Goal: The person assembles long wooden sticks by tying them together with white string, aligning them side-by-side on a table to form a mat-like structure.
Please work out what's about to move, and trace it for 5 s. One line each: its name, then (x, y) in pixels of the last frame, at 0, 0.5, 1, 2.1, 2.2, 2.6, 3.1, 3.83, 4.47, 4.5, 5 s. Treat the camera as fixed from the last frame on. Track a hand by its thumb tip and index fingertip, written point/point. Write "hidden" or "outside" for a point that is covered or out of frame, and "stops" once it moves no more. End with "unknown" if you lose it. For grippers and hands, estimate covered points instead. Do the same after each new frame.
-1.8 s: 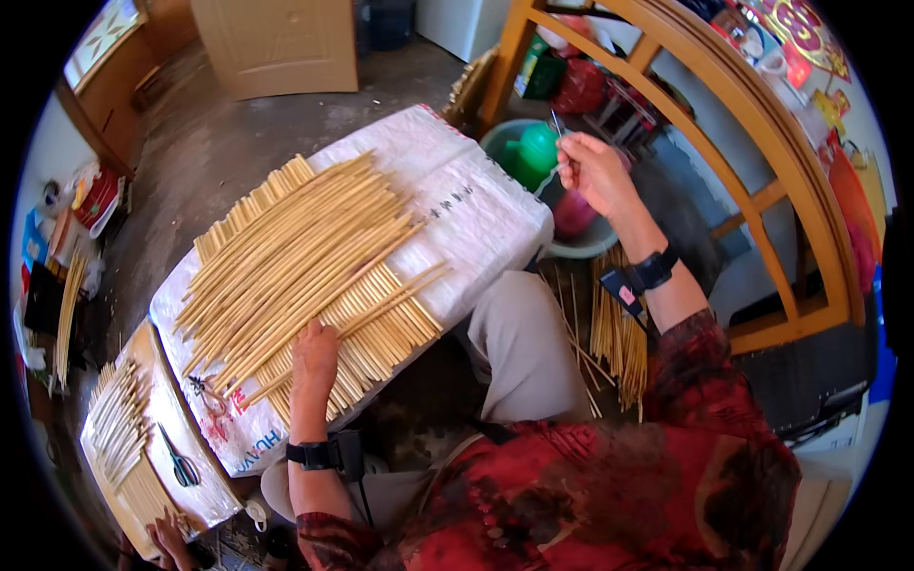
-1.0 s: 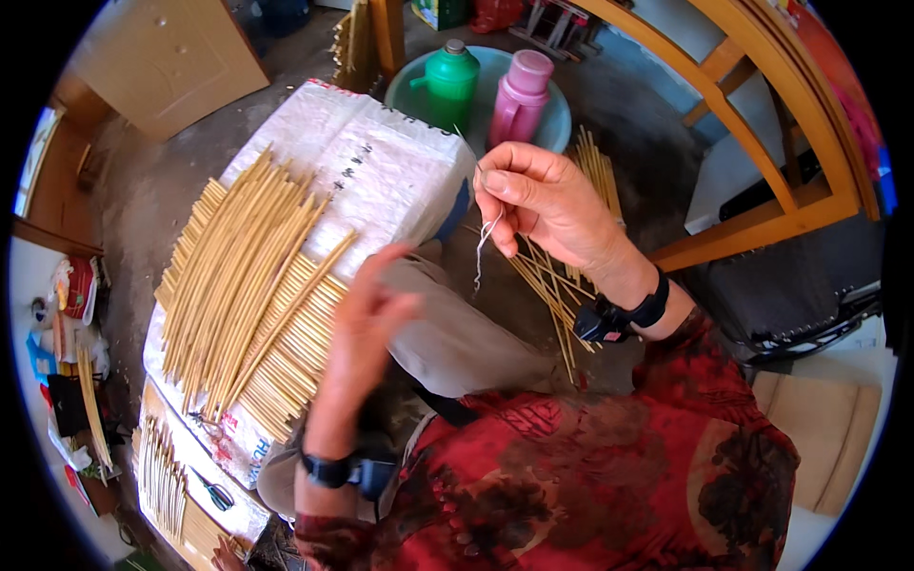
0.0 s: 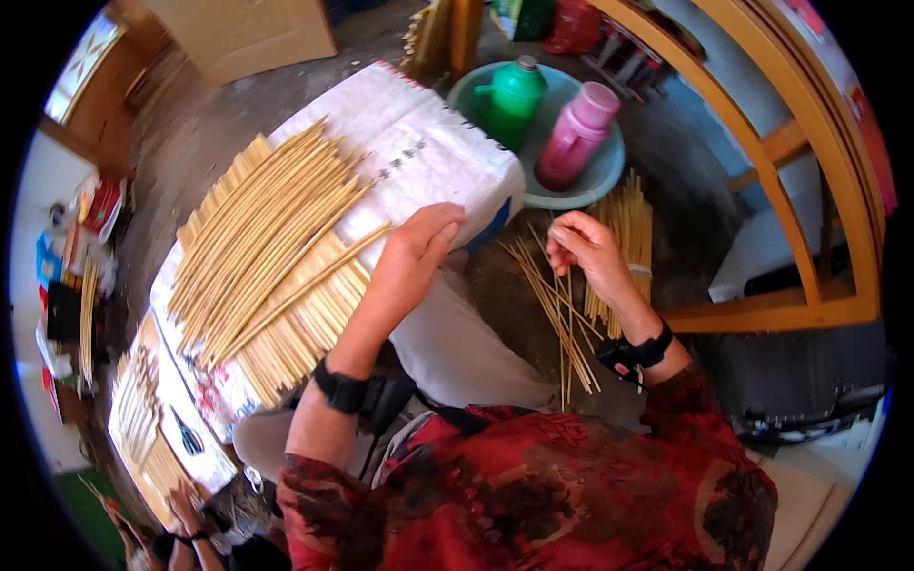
metal needle with short thread loop: (550, 221) hidden hidden hidden (271, 324) (220, 390) (197, 427) (199, 460) (197, 467) (197, 466) (192, 434)
tangled bundle of white string: hidden hidden hidden (203, 432) (205, 432) (208, 445) (206, 455) (209, 474) (214, 471) (214, 471) (206, 483)
left hand: (450, 227)/(461, 220) (264, 496)/(278, 495) (346, 479)/(353, 481) (191, 435)/(193, 431) (192, 433)/(196, 429) (187, 448)/(189, 437) (194, 463)/(187, 446) (197, 480)/(187, 462) (199, 475)/(193, 458) (199, 474)/(194, 458) (196, 497)/(203, 494)
right hand: (558, 229)/(553, 234) (435, 220)/(435, 223) (402, 230)/(403, 231) (298, 317)/(302, 315) (279, 329)/(282, 328) (229, 395)/(230, 390) (210, 434)/(207, 431) (219, 471)/(212, 466) (210, 466)/(201, 460) (209, 466)/(202, 460) (208, 441)/(204, 438)

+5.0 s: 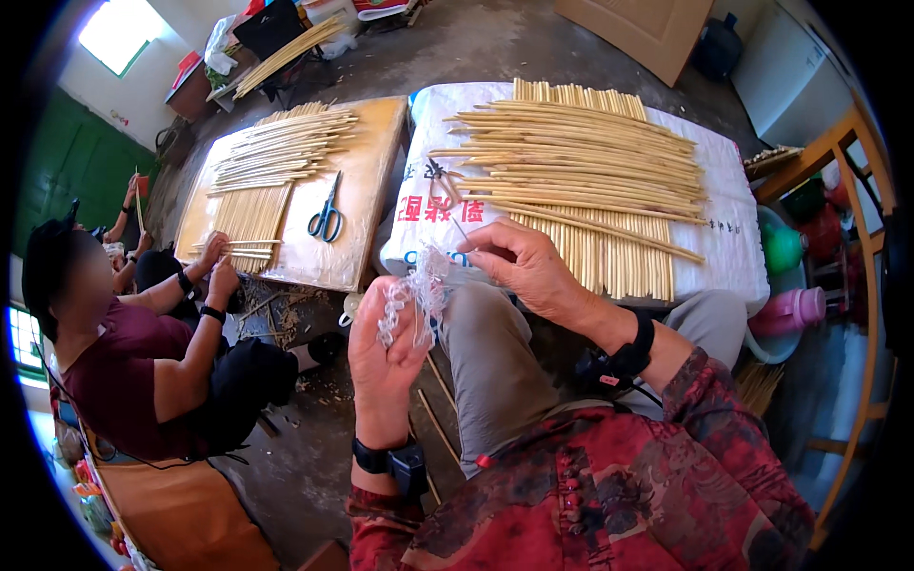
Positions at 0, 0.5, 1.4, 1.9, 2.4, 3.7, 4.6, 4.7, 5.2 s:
metal needle with short thread loop: (461, 233) (496, 271) (492, 254) (481, 290) (485, 291) (630, 184) (515, 302) (496, 311) (496, 328)
tangled bundle of white string: (418, 290) (462, 312) (473, 332) (455, 366) (451, 355) (446, 353) (466, 354) (467, 357) (464, 370)
left hand: (373, 289)/(394, 295) (506, 413)/(510, 405) (455, 312)/(449, 290) (427, 361)/(422, 367) (423, 348)/(418, 345) (401, 338)/(415, 321) (454, 360)/(447, 342) (455, 367)/(449, 349) (450, 366)/(445, 371)
right hand: (479, 257)/(470, 249) (515, 285)/(506, 280) (506, 276)/(501, 270) (499, 307)/(492, 301) (496, 313)/(490, 304) (632, 191)/(626, 192) (527, 322)/(522, 316) (511, 322)/(504, 311) (509, 338)/(507, 328)

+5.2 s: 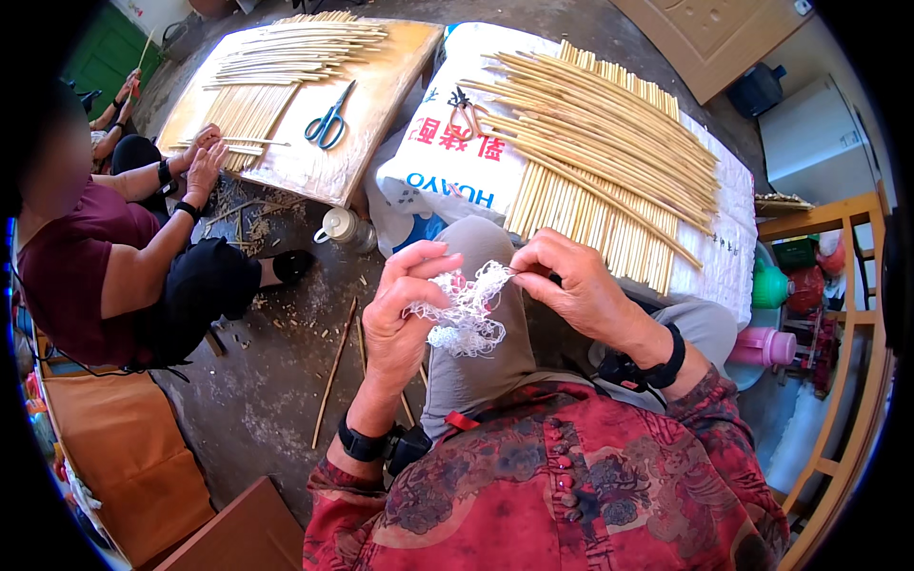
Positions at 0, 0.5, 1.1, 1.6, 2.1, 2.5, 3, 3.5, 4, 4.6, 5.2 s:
metal needle with short thread loop: (510, 268) (531, 266) (516, 297) (490, 329) (513, 308) (508, 267) (567, 207) (491, 254) (509, 256) (582, 199) (654, 174)
tangled bundle of white string: (466, 307) (460, 306) (435, 311) (442, 314) (440, 319) (436, 318) (434, 308) (459, 297) (473, 293) (493, 287) (460, 297)
left hand: (449, 300)/(446, 304) (427, 291)/(427, 289) (400, 259)/(406, 254) (401, 268)/(414, 259) (395, 263)/(413, 261) (392, 255)/(413, 259) (395, 263)/(419, 267) (413, 262)/(440, 263) (444, 272)/(460, 263) (455, 318)/(459, 290) (407, 308)/(409, 306)
right hand: (522, 282)/(523, 270) (555, 284)/(547, 268) (531, 310)/(527, 298) (511, 338)/(503, 328) (526, 317)/(525, 308) (520, 269)/(522, 262) (576, 224)/(576, 216) (509, 282)/(502, 266) (519, 262)/(515, 263) (586, 207)/(580, 213) (657, 186)/(648, 190)

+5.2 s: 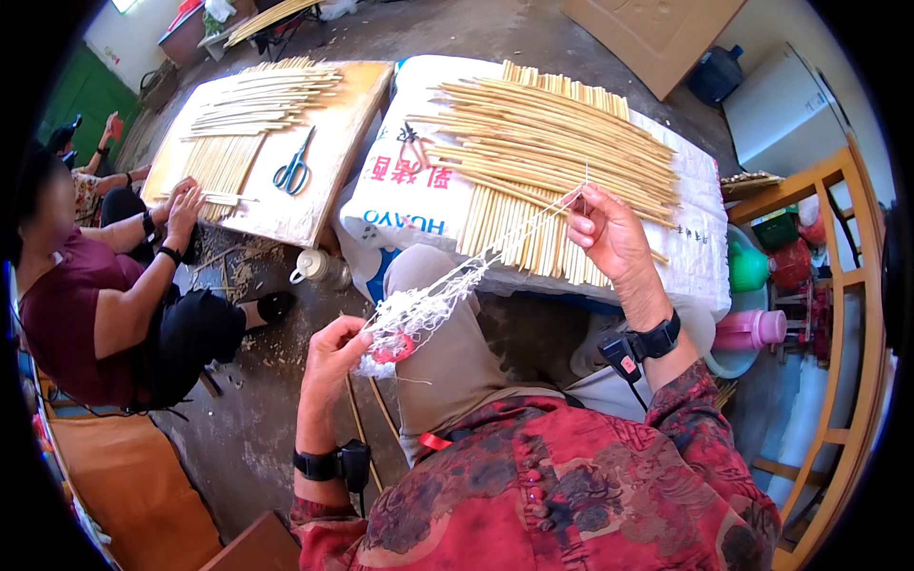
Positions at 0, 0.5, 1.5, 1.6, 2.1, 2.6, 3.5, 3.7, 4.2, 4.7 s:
metal needle with short thread loop: (586, 177) (638, 192) (797, 252) (790, 246) (735, 210) (686, 165) (496, 129) (489, 158) (490, 181) (492, 164)
tangled bundle of white string: (410, 321) (419, 308) (277, 233) (270, 216) (291, 162) (331, 127) (476, 167) (480, 169) (475, 170) (484, 164)
left hand: (369, 336)/(371, 334) (352, 324)/(352, 324) (231, 200)/(234, 204) (229, 177)/(233, 181) (243, 103)/(250, 105) (294, 78)/(310, 73) (469, 165)/(471, 144) (470, 176)/(471, 147) (475, 170)/(468, 142) (495, 184)/(482, 146)
right hand: (590, 188)/(582, 194) (646, 194)/(636, 193) (792, 261)/(788, 253) (787, 257)/(782, 247) (741, 218)/(737, 216) (690, 181)/(683, 178) (507, 135)/(500, 138) (498, 169)/(492, 172) (504, 191)/(501, 187) (503, 171)/(504, 170)

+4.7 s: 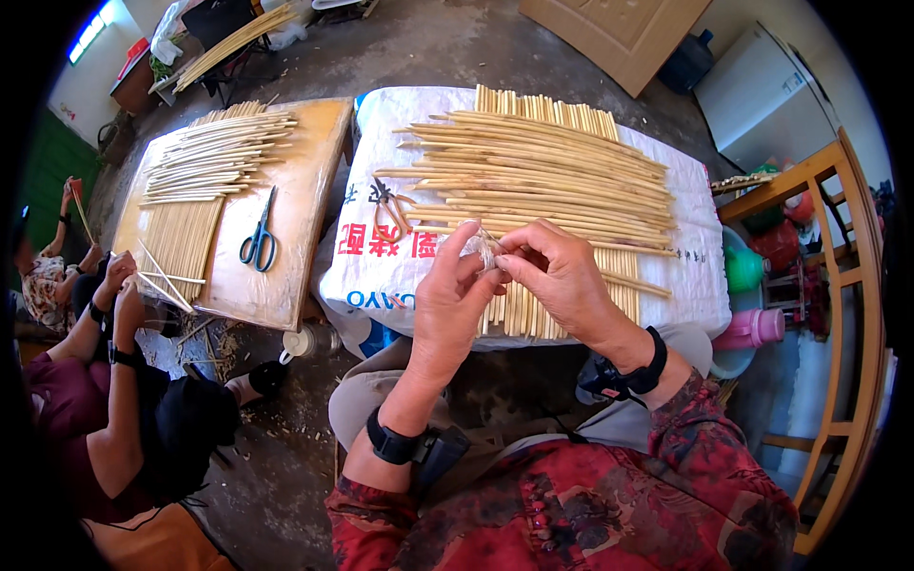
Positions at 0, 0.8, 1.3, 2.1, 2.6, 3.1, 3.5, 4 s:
metal needle with short thread loop: (493, 251) (523, 232) (516, 246) (578, 208) (691, 150) (793, 195) (811, 241) (769, 213)
tangled bundle of white string: (483, 250) (499, 258) (510, 248) (515, 275) (488, 287) (348, 249) (276, 261) (252, 273)
long strand of white string: hidden hidden hidden (536, 254) (578, 220) (603, 209) (548, 270) (526, 273)
left hand: (498, 272)/(476, 223) (498, 265)/(491, 231) (511, 272)/(502, 235) (507, 261)/(512, 242) (474, 274)/(474, 270) (298, 251)/(298, 249) (221, 236)/(222, 236) (288, 277)/(287, 278)
right hand: (507, 259)/(508, 256) (531, 252)/(526, 245) (532, 255)/(530, 254) (582, 225)/(571, 231) (691, 174)/(678, 167) (789, 208)/(783, 201) (805, 243)/(801, 238) (766, 230)/(759, 222)

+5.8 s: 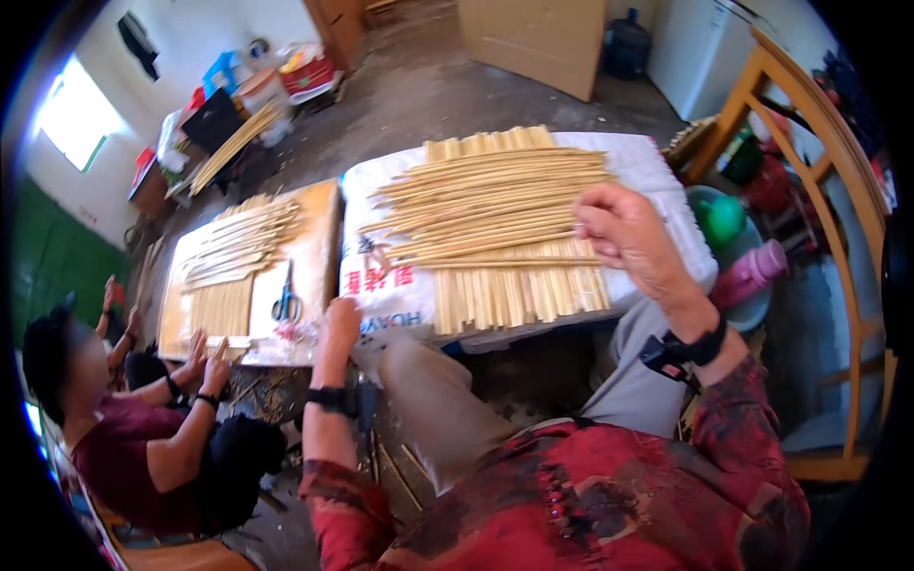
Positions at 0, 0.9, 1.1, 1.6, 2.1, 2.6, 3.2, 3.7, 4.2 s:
metal needle with short thread loop: (578, 204) (723, 236) (724, 259) (720, 297) (727, 293) (596, 310) (644, 280) (600, 312) (562, 309)
long strand of white string: hidden (575, 323) (561, 338) (558, 373) (582, 372) (503, 415) (564, 348) (552, 377) (440, 430)
left hand: (353, 308)/(351, 305) (398, 366)/(400, 369) (383, 387)/(384, 390) (356, 402)/(355, 405) (339, 413)/(336, 410) (610, 344)/(608, 337) (500, 376)/(501, 382) (516, 348)/(513, 320) (584, 336)/(586, 336)
right hand: (576, 213)/(573, 215) (726, 239)/(721, 240) (728, 259)/(724, 259) (727, 306)/(725, 309) (731, 301)/(728, 304) (613, 320)/(609, 322) (647, 290)/(647, 296) (615, 317)/(616, 317) (576, 312)/(577, 310)

